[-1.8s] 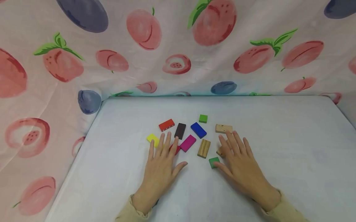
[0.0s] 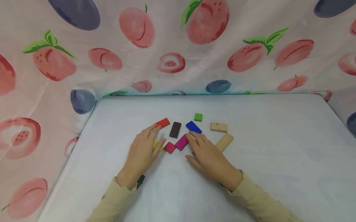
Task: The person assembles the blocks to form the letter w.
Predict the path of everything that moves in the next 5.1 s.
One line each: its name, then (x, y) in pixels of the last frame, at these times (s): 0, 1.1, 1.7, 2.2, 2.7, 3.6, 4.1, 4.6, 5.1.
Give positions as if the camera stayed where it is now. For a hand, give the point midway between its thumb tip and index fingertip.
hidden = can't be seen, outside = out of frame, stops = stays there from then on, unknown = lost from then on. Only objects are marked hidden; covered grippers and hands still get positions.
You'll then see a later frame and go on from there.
long yellow block: (156, 145) (156, 145) (156, 145) (149, 142) (149, 142) (153, 145) stops
left hand: (163, 134) (160, 129) (159, 125) (159, 125) (159, 126) (157, 128) (156, 126) (159, 123) (158, 124)
right hand: (187, 146) (167, 147) (158, 148) (153, 147) (154, 150) (158, 153) stops

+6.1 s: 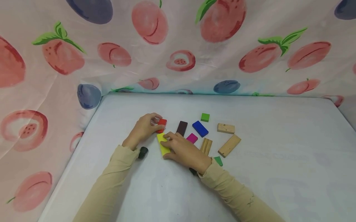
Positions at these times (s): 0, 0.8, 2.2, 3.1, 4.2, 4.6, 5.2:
pink-red square block: hidden hidden (177, 150) (180, 150) (180, 152) (179, 153) (178, 160)
left hand: (165, 123) (162, 124) (159, 122) (165, 136) (166, 144) (166, 144) unknown
right hand: (163, 151) (163, 151) (165, 149) (178, 151) (180, 153) (179, 155) (178, 161)

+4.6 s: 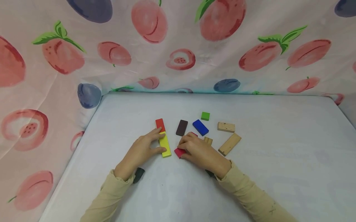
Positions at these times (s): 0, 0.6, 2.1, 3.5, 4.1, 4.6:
pink-red square block: (180, 152) (178, 159) (174, 160) stops
magenta rectangular block: (193, 134) (193, 134) (193, 134) (193, 134) (191, 143) (190, 143)
right hand: (180, 154) (178, 160) (175, 162) (184, 147) (189, 144) (190, 144)

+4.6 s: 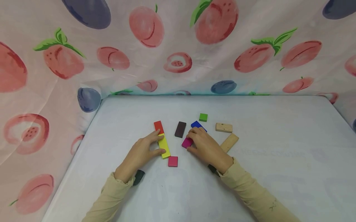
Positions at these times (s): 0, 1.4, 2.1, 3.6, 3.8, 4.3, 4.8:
magenta rectangular block: (187, 142) (181, 148) stops
right hand: (188, 144) (181, 152) (180, 153) (178, 141) (178, 139) (178, 133) (179, 132)

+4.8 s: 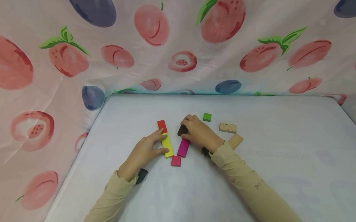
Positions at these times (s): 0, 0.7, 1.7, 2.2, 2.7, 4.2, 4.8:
right hand: (182, 131) (186, 131) (189, 135) (189, 136) (188, 136) (199, 125) (204, 121)

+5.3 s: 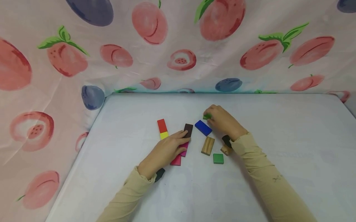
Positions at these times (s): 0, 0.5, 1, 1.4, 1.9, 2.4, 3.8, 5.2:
light green square block: (207, 116) (206, 116) (201, 116) (198, 115) (194, 117) (193, 119) stops
right hand: (207, 118) (207, 117) (202, 116) (199, 116) (195, 116) (195, 118) (195, 122) (203, 129)

